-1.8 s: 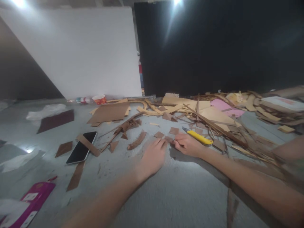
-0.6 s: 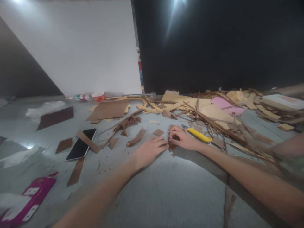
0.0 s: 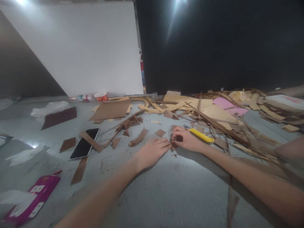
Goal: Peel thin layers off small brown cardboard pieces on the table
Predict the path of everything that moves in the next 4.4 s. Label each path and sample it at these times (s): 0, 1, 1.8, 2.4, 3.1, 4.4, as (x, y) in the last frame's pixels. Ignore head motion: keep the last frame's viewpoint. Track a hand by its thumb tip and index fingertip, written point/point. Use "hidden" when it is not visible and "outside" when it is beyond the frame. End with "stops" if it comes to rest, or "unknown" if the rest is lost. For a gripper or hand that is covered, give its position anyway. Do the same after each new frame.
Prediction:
left hand: (163, 150)/(172, 148) (161, 150)/(172, 149) (162, 151)/(172, 150) (161, 152)/(172, 149) (158, 145)/(164, 143) (161, 142)/(167, 139)
right hand: (172, 142)/(174, 143) (175, 144)/(176, 146) (174, 144)/(177, 147) (175, 146)/(179, 150) (173, 147)/(171, 146) (173, 139)/(171, 142)

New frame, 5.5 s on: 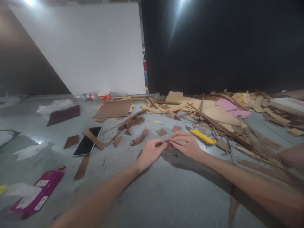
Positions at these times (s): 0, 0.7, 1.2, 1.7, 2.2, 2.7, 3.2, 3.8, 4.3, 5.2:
left hand: (168, 144)/(167, 150) (168, 140)/(168, 148) (168, 142)/(167, 149) (168, 140)/(166, 149) (169, 143)/(167, 149) (168, 142)/(166, 149) (164, 147)/(169, 144) (163, 150)/(169, 148) (163, 151)/(168, 150) (166, 151)/(170, 146)
right hand: (171, 141)/(168, 143) (172, 143)/(168, 142) (169, 141)/(170, 147) (169, 143)/(167, 143) (169, 143)/(167, 144) (169, 142)/(170, 146) (174, 145)/(172, 146) (173, 146)/(173, 148) (170, 142)/(174, 144) (175, 148)/(181, 156)

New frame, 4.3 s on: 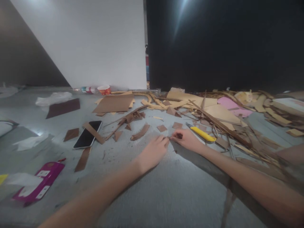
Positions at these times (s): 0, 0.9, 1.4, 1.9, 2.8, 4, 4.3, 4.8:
small brown cardboard piece: (170, 138) (171, 141) (171, 139) (171, 140) (172, 142) (169, 136) (170, 135) (174, 129)
left hand: (163, 146)/(167, 146) (165, 146)/(170, 142) (165, 146)/(171, 141) (164, 146)/(169, 142) (163, 147)/(171, 145) (167, 137)/(167, 142) (170, 135)/(170, 140) (173, 129)/(171, 134)
right hand: (170, 138)/(173, 140) (175, 144)/(180, 152) (172, 133)/(172, 136) (171, 137)/(173, 140) (175, 143)/(179, 148) (170, 135)/(171, 141) (171, 135)/(175, 142) (179, 126)/(176, 130)

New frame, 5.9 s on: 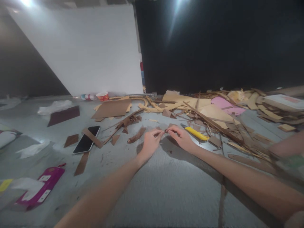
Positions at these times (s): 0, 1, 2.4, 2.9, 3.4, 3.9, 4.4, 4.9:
curved brown cardboard strip: (138, 136) (138, 136) (138, 136) (138, 136) (138, 136) (137, 134) (163, 132) (163, 134)
left hand: (165, 131)/(165, 136) (163, 130)/(162, 131) (166, 133)/(166, 136) (167, 134)/(166, 138) (165, 135)/(167, 138) (145, 131)/(145, 131) (163, 134)/(165, 130) (164, 137)/(167, 132)

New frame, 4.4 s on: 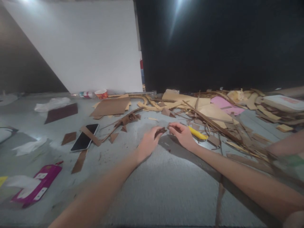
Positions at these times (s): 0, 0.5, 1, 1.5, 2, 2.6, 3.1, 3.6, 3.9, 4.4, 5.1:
right hand: (169, 128)/(169, 129) (169, 128)/(168, 128) (167, 130)/(166, 132) (167, 131)/(167, 133) (166, 132)/(166, 132) (167, 130)/(166, 135) (167, 131)/(167, 132) (166, 132)/(165, 134) stops

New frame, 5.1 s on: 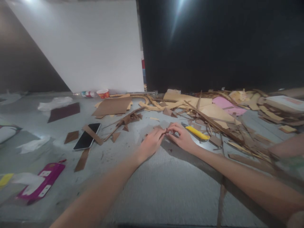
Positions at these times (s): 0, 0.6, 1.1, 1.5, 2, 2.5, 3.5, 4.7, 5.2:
left hand: (164, 136)/(167, 132) (165, 136)/(168, 133) (165, 134)/(166, 129) (163, 131)/(167, 126) (163, 132)/(167, 126) (165, 135)/(170, 130) (165, 136)/(169, 130) (165, 137)/(170, 132) (153, 130)/(159, 126)
right hand: (167, 134)/(166, 133) (167, 132)/(167, 134) (172, 128)/(171, 130) (169, 132)/(169, 131) (170, 132)/(169, 132) (170, 131)/(168, 133) (171, 134)/(168, 132) (168, 135)/(168, 136) (171, 131)/(168, 133)

